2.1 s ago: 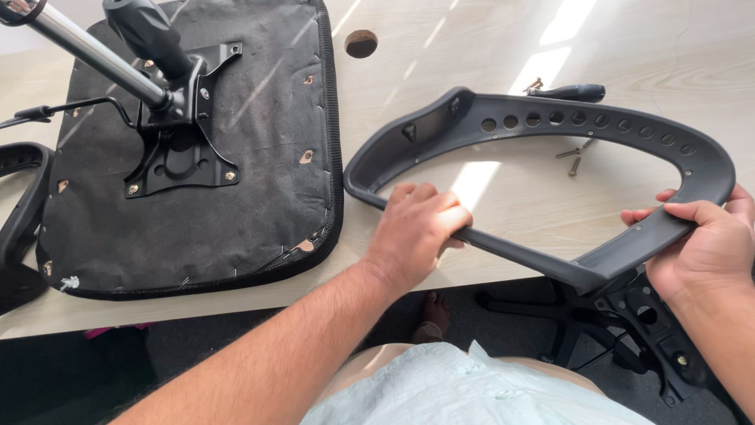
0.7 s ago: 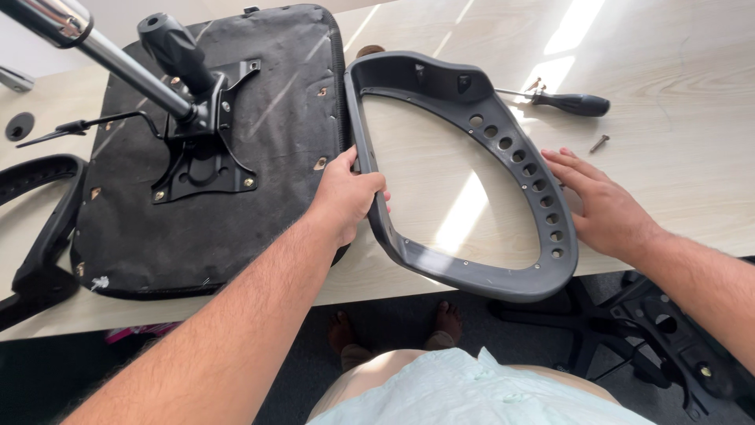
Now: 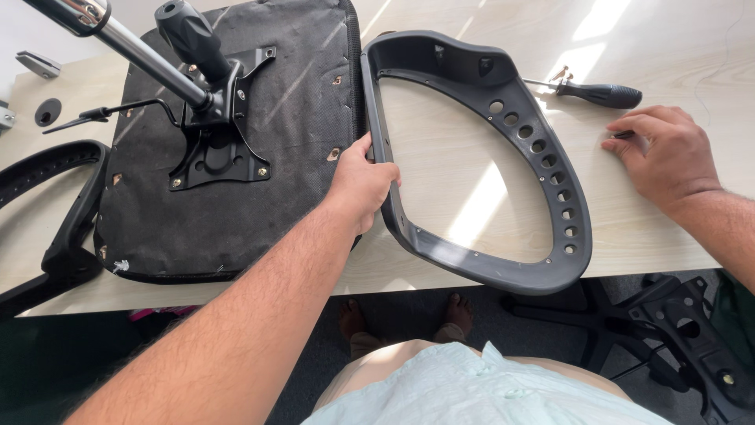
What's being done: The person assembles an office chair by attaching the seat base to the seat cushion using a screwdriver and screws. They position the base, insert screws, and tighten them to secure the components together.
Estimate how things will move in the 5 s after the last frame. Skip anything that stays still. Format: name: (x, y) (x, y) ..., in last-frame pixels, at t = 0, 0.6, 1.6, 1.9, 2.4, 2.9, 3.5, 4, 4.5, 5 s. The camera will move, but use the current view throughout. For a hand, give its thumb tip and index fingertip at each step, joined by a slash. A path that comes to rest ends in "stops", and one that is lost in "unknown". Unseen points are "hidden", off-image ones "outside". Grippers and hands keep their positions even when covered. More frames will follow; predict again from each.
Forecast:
black plastic loop armrest with holes: (528, 139) (530, 129) (523, 117) stops
screwdriver with rounded black handle: (584, 91) (589, 102) (573, 92) (581, 89) (526, 90) (397, 142) (313, 176) (291, 192) (273, 182) (269, 185)
screwdriver with black white-lettered handle: hidden hidden hidden hidden hidden hidden (114, 232) (36, 222) (192, 207) (204, 209)
left hand: (395, 178)/(379, 132) (393, 162)/(403, 159) (406, 190)/(374, 208) (343, 202)/(331, 217) (285, 256)/(275, 247) (236, 245)/(242, 230) (127, 243)/(116, 232) (69, 247)/(56, 242) (237, 210)/(227, 222) (186, 220)/(166, 214)
right hand: (607, 144)/(620, 139) (600, 119)/(610, 101) (594, 75)/(616, 42) (618, 58)/(637, 41) (557, 50)/(577, 36) (424, 105)/(433, 106) (347, 174)/(352, 169) (313, 210)/(320, 197) (284, 206)/(289, 190) (287, 216)/(290, 184)

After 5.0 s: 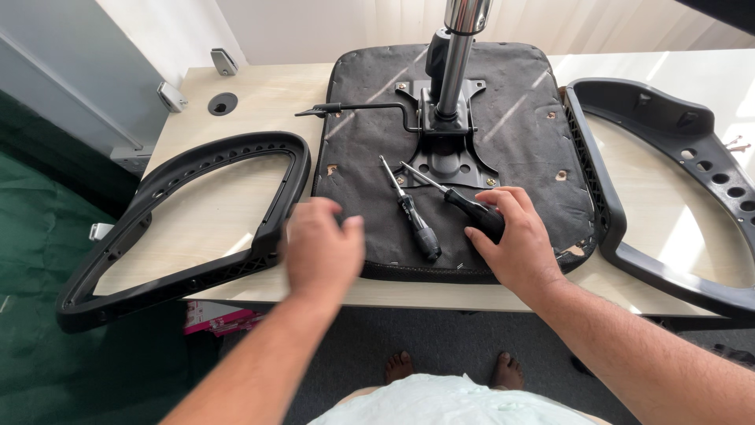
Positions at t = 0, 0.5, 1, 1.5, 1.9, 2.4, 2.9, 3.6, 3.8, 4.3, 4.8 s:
black plastic loop armrest with holes: (171, 179) (171, 182) (183, 182) (166, 173) (222, 150) (173, 97) (142, 216) (165, 194) (172, 192) (186, 186) (185, 187)
left hand: (356, 221)/(333, 212) (251, 276)/(241, 271) (269, 272)/(255, 264) (246, 303)/(240, 295) (227, 307)/(229, 296) (240, 224)/(243, 185) (147, 179)/(159, 185) (164, 243)/(178, 227) (162, 234)/(179, 221) (178, 204)/(190, 201) (179, 212)/(177, 214)
right hand: (471, 231)/(481, 200) (477, 213)/(489, 183) (449, 211)/(454, 186) (369, 196)/(383, 181) (354, 188)/(351, 198) (258, 157)/(269, 137) (169, 303)/(179, 241) (247, 301)/(243, 280) (305, 271)/(304, 255) (398, 231)/(397, 223) (426, 235)/(428, 227)

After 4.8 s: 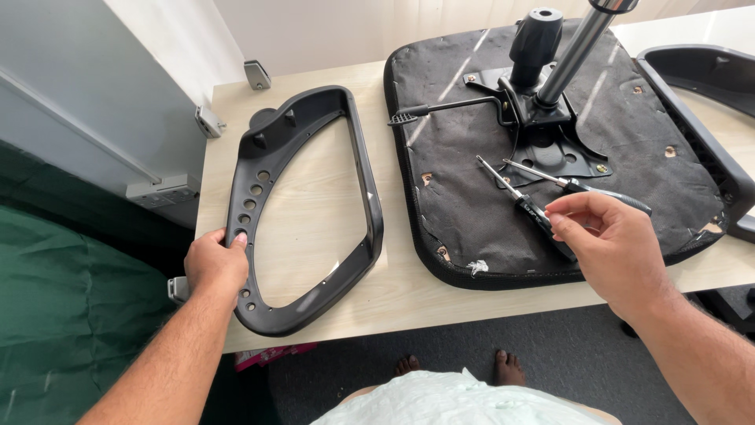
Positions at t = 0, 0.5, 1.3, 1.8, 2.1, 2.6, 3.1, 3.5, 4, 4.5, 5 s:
screwdriver with rounded black handle: (580, 188) (580, 188) (580, 188) (580, 188) (580, 188) (580, 188) (580, 188) (580, 188) (580, 188) (534, 207) (496, 224)
screwdriver with black white-lettered handle: (527, 207) (527, 207) (528, 206) (537, 206) (582, 190) (661, 143) (672, 163) (673, 164) (663, 161) (661, 165) (682, 136)
left hand: (245, 239)/(240, 242) (241, 238)/(229, 226) (251, 253)/(211, 224) (429, 236)/(421, 214) (431, 237)/(425, 217) (530, 238)/(512, 209) (535, 242)/(532, 222) (500, 242)/(481, 192) (546, 210)/(544, 170) (530, 214)/(523, 195) (497, 222)/(482, 200)
right hand: (553, 220)/(548, 212) (559, 224)/(568, 214) (539, 245)/(553, 215) (545, 246)/(559, 217) (594, 221)/(591, 205) (714, 134)/(694, 145) (728, 177)/(699, 182) (718, 183)/(693, 184) (689, 177)/(674, 172) (689, 177)/(671, 174) (714, 122)/(688, 122)

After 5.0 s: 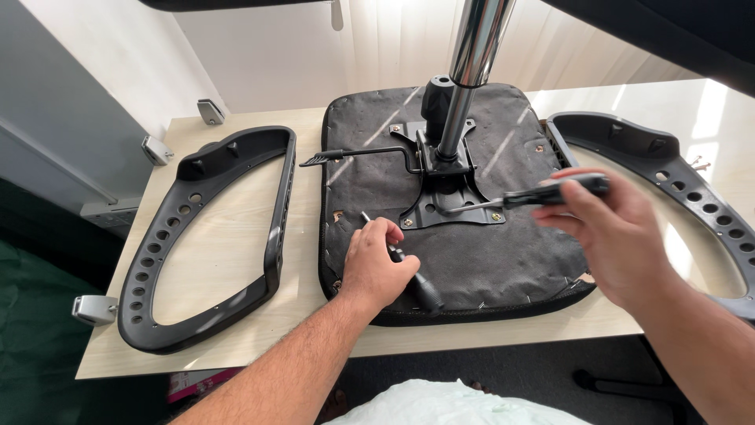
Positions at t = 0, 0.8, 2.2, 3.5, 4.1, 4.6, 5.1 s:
screwdriver with rounded black handle: (403, 262) (373, 252) (285, 254) stops
screwdriver with black white-lettered handle: (528, 197) (458, 186) (433, 173) (412, 175) (416, 167) (415, 176) (430, 172)
left hand: (408, 260)/(397, 238) (385, 248)/(357, 225) (307, 261)/(308, 248) (395, 249)/(367, 207) (394, 250)/(366, 207) (387, 230)/(362, 199) (380, 227)/(354, 196)
right hand: (573, 186)/(558, 183) (474, 174)/(470, 170) (429, 162)/(433, 147) (395, 170)/(410, 156) (400, 132)/(423, 132) (395, 162)/(390, 162) (417, 148)/(454, 144)

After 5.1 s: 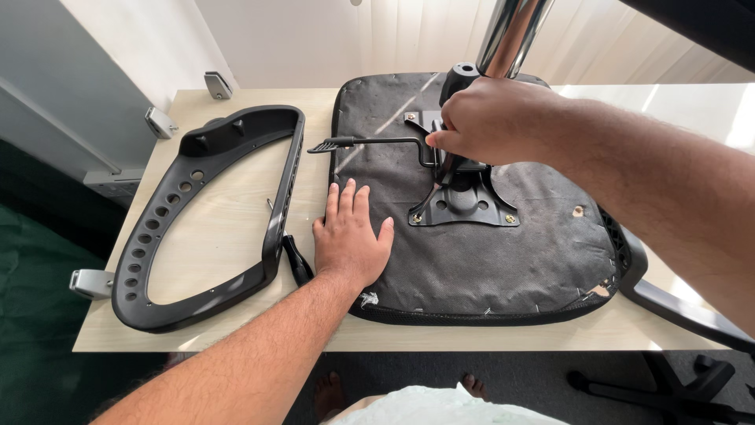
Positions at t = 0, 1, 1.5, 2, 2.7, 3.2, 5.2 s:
right hand: (432, 145)/(471, 143) (439, 179)/(436, 173) (425, 173)/(426, 156) (423, 158)/(443, 147) (440, 163)/(466, 154) (426, 151)/(453, 150) (421, 144)/(448, 146)

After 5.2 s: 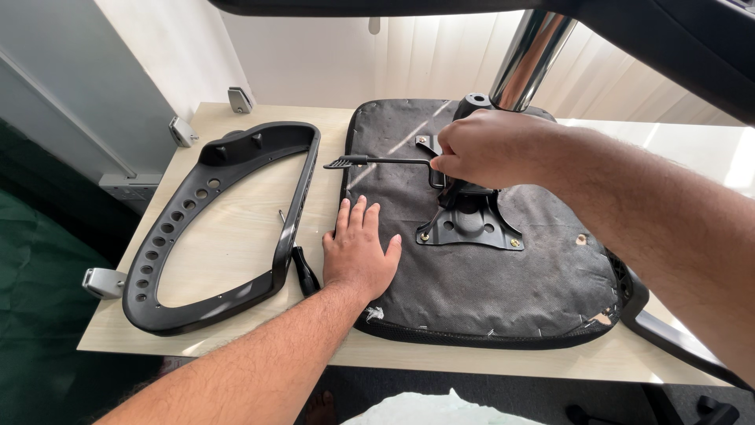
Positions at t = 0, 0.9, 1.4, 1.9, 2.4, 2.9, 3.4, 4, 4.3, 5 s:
screwdriver with black white-lettered handle: (448, 192) (449, 192) (444, 195) (446, 195) (448, 192) (441, 177) (429, 169) (434, 172) (428, 175) (434, 174)
left hand: (393, 240)/(370, 205) (394, 240)/(370, 205) (394, 239)/(371, 205) (393, 240)/(371, 206) (394, 240)/(371, 204) (424, 191)/(425, 171) (446, 178)/(427, 170) (454, 168)/(449, 144) (451, 168)/(440, 148) (451, 150)/(440, 121)
right hand: (433, 166)/(459, 169) (443, 188)/(449, 182) (438, 180)/(459, 174) (433, 179)/(463, 162) (432, 185)/(437, 152) (438, 172)/(429, 143) (434, 141)/(439, 117) (447, 145)/(438, 120) (503, 221)/(501, 203) (510, 252)/(526, 225)

